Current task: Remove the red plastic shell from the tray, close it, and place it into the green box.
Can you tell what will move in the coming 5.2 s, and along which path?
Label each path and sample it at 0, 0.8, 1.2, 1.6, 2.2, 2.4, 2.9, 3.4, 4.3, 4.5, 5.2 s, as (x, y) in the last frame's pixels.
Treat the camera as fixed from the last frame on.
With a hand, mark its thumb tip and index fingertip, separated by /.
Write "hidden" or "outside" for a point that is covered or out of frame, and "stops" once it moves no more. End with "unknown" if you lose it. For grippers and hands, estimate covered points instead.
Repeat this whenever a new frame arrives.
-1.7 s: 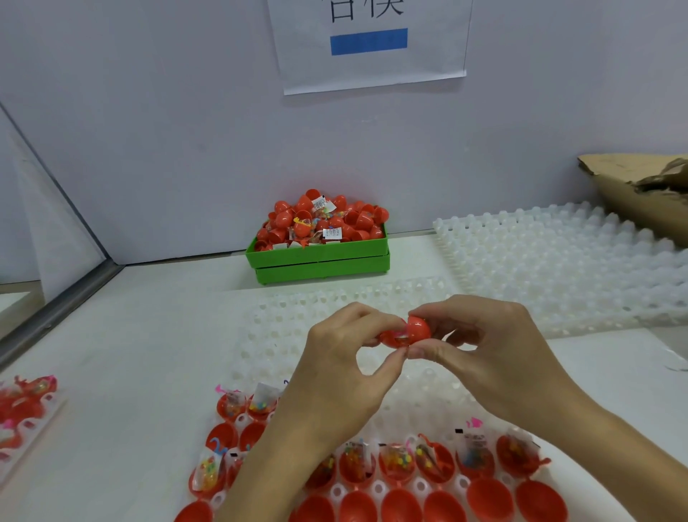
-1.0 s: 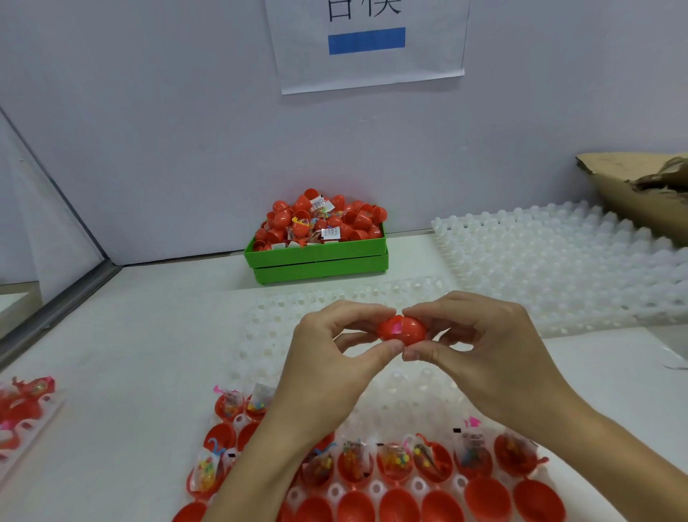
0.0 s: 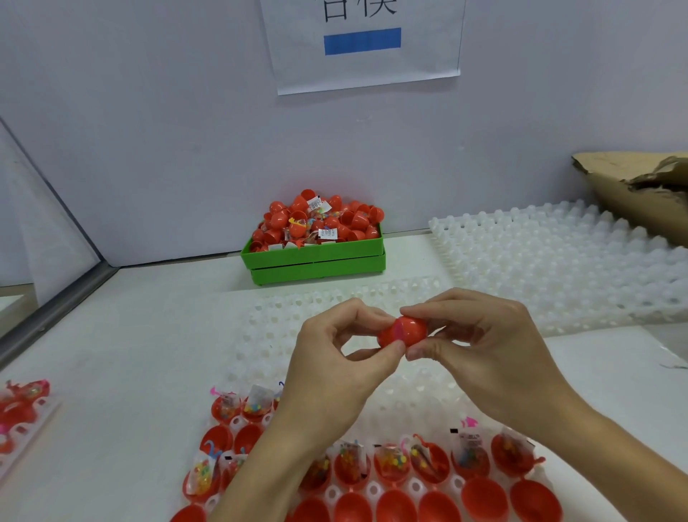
red plastic egg shell with pink toy: (403, 333) (403, 327) (403, 327) (403, 335) (406, 327) (404, 322) (405, 325) (404, 333) (397, 320) (390, 317) (390, 321)
left hand: (405, 344)/(399, 335) (412, 343)/(401, 317) (409, 345)/(411, 311) (413, 349)/(401, 301) (414, 347)/(410, 308) (407, 338)/(404, 304) (412, 340)/(406, 303) (412, 348)/(411, 314) (410, 338)/(391, 289) (401, 332)/(392, 291) (401, 326)/(406, 305)
right hand: (403, 351)/(397, 314) (408, 347)/(401, 306) (406, 346)/(403, 305) (411, 353)/(398, 316) (409, 350)/(403, 307) (414, 340)/(406, 304) (417, 334)/(406, 307) (421, 340)/(400, 315) (400, 326)/(389, 301) (395, 329)/(379, 299) (387, 333)/(371, 307)

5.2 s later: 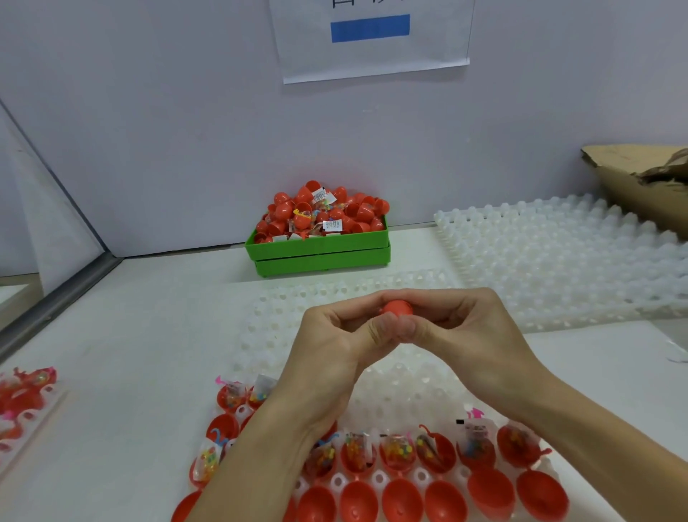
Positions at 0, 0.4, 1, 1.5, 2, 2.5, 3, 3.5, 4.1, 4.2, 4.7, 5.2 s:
left hand: (408, 316)/(414, 296) (392, 304)/(406, 288) (404, 322)/(406, 295) (405, 329)/(411, 298) (404, 324)/(407, 295) (409, 309)/(419, 292) (388, 300)/(398, 274) (394, 305)/(400, 286) (400, 314)/(405, 291) (404, 313)/(407, 298) (404, 324)/(401, 293) (400, 312)/(394, 297)
right hand: (394, 324)/(378, 297) (403, 326)/(394, 298) (410, 324)/(398, 311) (417, 325)/(398, 314) (383, 323)/(377, 301) (396, 322)/(384, 294) (392, 339)/(382, 281) (396, 323)/(397, 286) (407, 314)/(401, 283) (408, 315)/(402, 292) (405, 314)/(401, 294) (403, 322)/(395, 295)

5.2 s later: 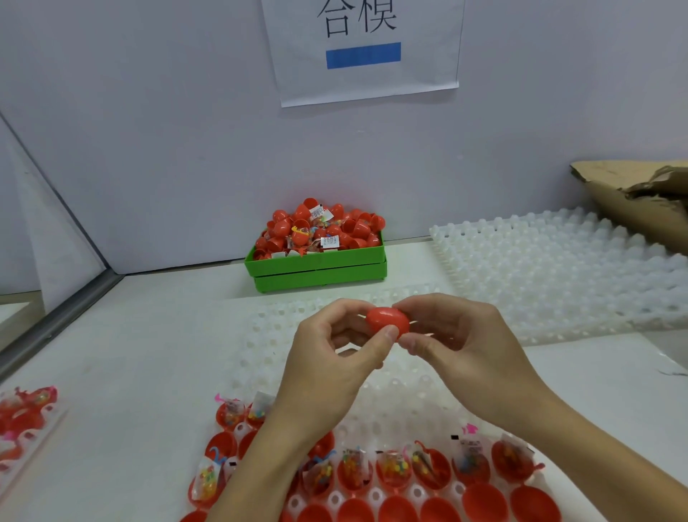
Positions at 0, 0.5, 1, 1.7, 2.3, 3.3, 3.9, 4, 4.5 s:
red plastic egg shell with pink toy: (388, 321) (396, 319) (514, 208) hidden hidden hidden hidden hidden hidden
red plastic egg shell with white packet: (321, 443) (321, 443) (321, 443) (321, 443) (321, 443) (335, 362) (394, 340) (395, 341) (403, 340)
left hand: (394, 329)/(388, 315) (394, 330)/(392, 319) (381, 332)/(391, 307) (371, 336)/(384, 331) (292, 310)/(308, 307) (310, 308)/(322, 303) (392, 365)/(387, 332) (391, 363)/(392, 338) (395, 355)/(400, 325)
right hand: (398, 338)/(390, 312) (394, 338)/(384, 305) (519, 207)/(505, 215) (496, 244)/(480, 242) (324, 416)/(306, 385) (337, 351)/(341, 350) (403, 347)/(412, 336) (403, 354)/(415, 334) (402, 362)/(411, 336)

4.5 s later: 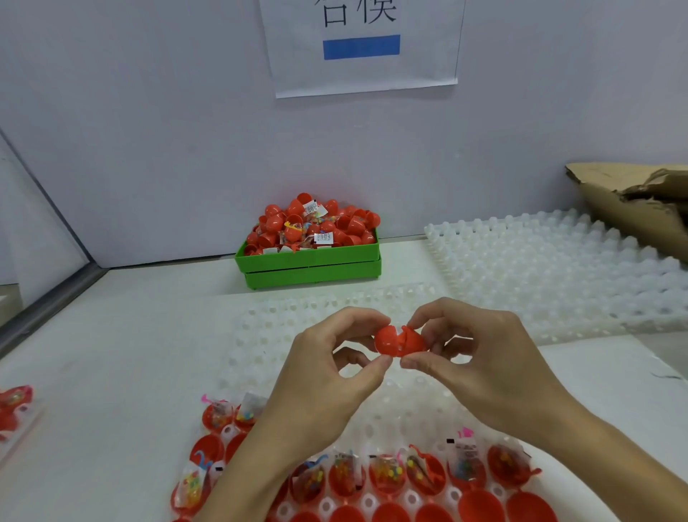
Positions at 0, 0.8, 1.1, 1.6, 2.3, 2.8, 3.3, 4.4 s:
red plastic egg shell with white packet: (400, 341) (399, 342) (398, 345) (391, 345) (394, 340) (402, 322) (386, 332) outside
left hand: (390, 356)/(395, 325) (400, 357)/(398, 326) (401, 361)/(400, 332) (412, 366)/(395, 335) (391, 332)/(403, 313) (384, 322)/(393, 309) (401, 350)/(390, 318) (315, 315)/(336, 308)
right hand: (397, 363)/(408, 336) (405, 357)/(400, 327) (403, 358)/(400, 330) (386, 358)/(381, 318) (394, 341)/(377, 316) (403, 337)/(402, 306) (383, 335)/(376, 314) (473, 236)/(456, 234)

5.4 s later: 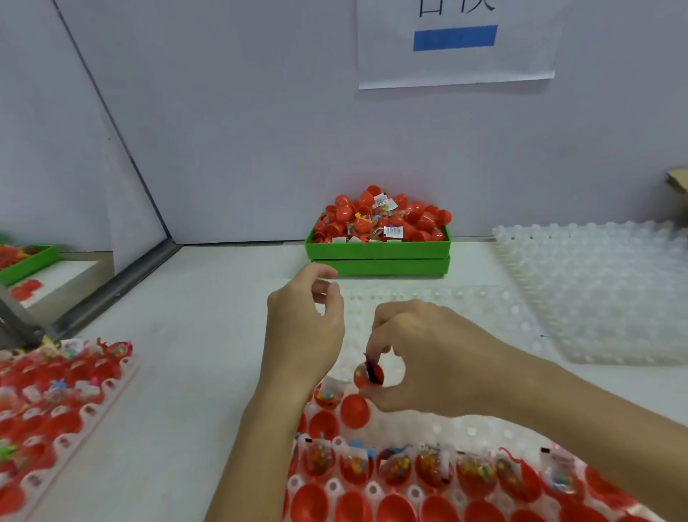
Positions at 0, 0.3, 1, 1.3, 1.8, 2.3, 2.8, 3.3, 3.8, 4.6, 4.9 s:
red plastic egg shell with blue toy: (362, 393) (454, 337) (490, 335) (494, 331) (501, 327) (504, 331) (503, 333) (503, 336) (512, 340) (515, 345) (510, 349)
left hand: (329, 280)/(340, 271) (460, 323)/(434, 302) (479, 363)/(484, 342) (480, 356)/(484, 332) (486, 343)/(484, 307) (494, 346)/(494, 321) (498, 344)/(496, 324) (496, 345)/(495, 326) (506, 355)/(513, 327) (514, 362)/(512, 338) (503, 371)/(496, 344)
right hand: (354, 383)/(365, 370) (451, 328)/(464, 336) (502, 343)/(505, 318) (521, 349)/(519, 315) (506, 353)/(496, 307) (508, 350)/(498, 293) (508, 353)/(484, 311) (507, 353)/(494, 329) (507, 355)/(513, 328) (508, 353)/(515, 319) (503, 368)/(502, 330)

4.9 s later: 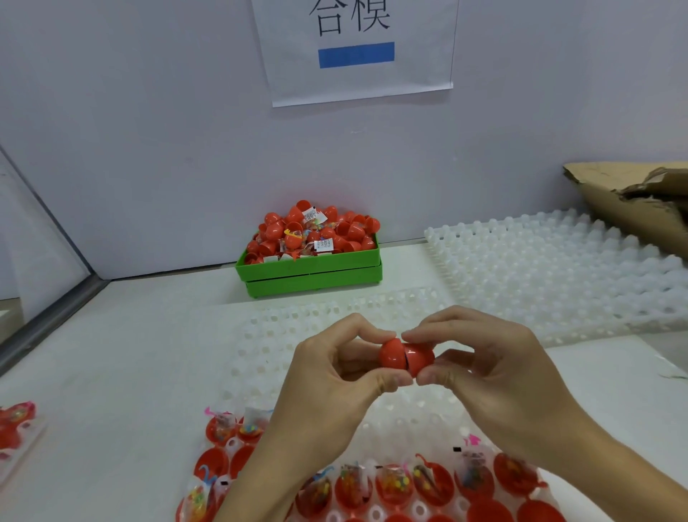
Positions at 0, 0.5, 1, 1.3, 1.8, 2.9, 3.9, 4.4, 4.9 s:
red plastic egg shell with blue toy: (406, 357) (409, 351) (410, 352) (408, 353) (409, 349) (410, 354) (400, 352) (413, 343) (411, 341)
left hand: (410, 377)/(398, 353) (405, 368)/(406, 344) (408, 375)/(415, 336) (397, 369)/(429, 339) (403, 353)/(420, 322) (403, 359)/(431, 339) (431, 370)/(420, 361) (444, 377)/(415, 313) (424, 353)/(432, 317)
right hand: (412, 374)/(400, 338) (414, 364)/(412, 331) (417, 364)/(406, 330) (409, 366)/(406, 333) (411, 362)/(407, 336) (416, 369)/(404, 344) (402, 358)/(384, 331) (413, 354)/(393, 316) (415, 340)/(394, 320)

